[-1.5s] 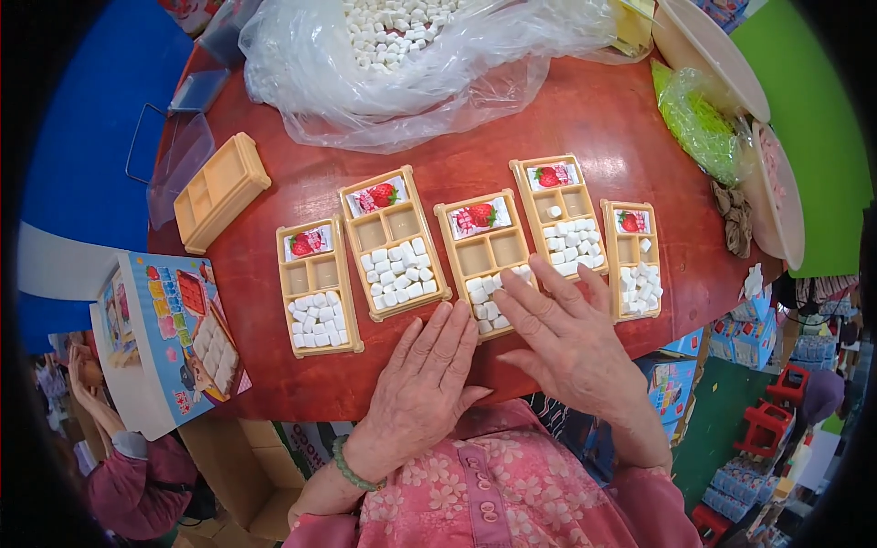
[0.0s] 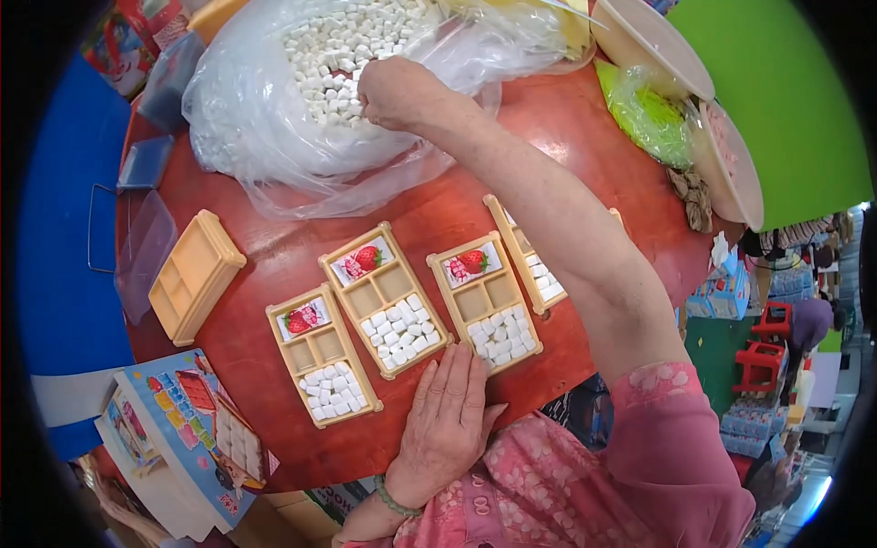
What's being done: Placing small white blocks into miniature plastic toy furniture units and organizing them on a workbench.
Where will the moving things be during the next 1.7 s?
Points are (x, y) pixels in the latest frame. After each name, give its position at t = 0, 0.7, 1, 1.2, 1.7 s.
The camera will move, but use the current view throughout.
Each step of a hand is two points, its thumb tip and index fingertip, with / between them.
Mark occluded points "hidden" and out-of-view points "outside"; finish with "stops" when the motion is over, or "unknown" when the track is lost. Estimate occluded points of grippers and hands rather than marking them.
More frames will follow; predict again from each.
small white block: hidden hidden hidden (367, 108) (510, 280)
left hand: (495, 407)/(478, 359) (490, 399)/(492, 349) (492, 388)/(495, 335) (493, 388)/(492, 338) (509, 398)/(501, 346)
right hand: (368, 109)/(371, 105) (367, 108)/(366, 102) (360, 103)/(369, 91) (364, 98)/(372, 86) (510, 289)/(507, 276)

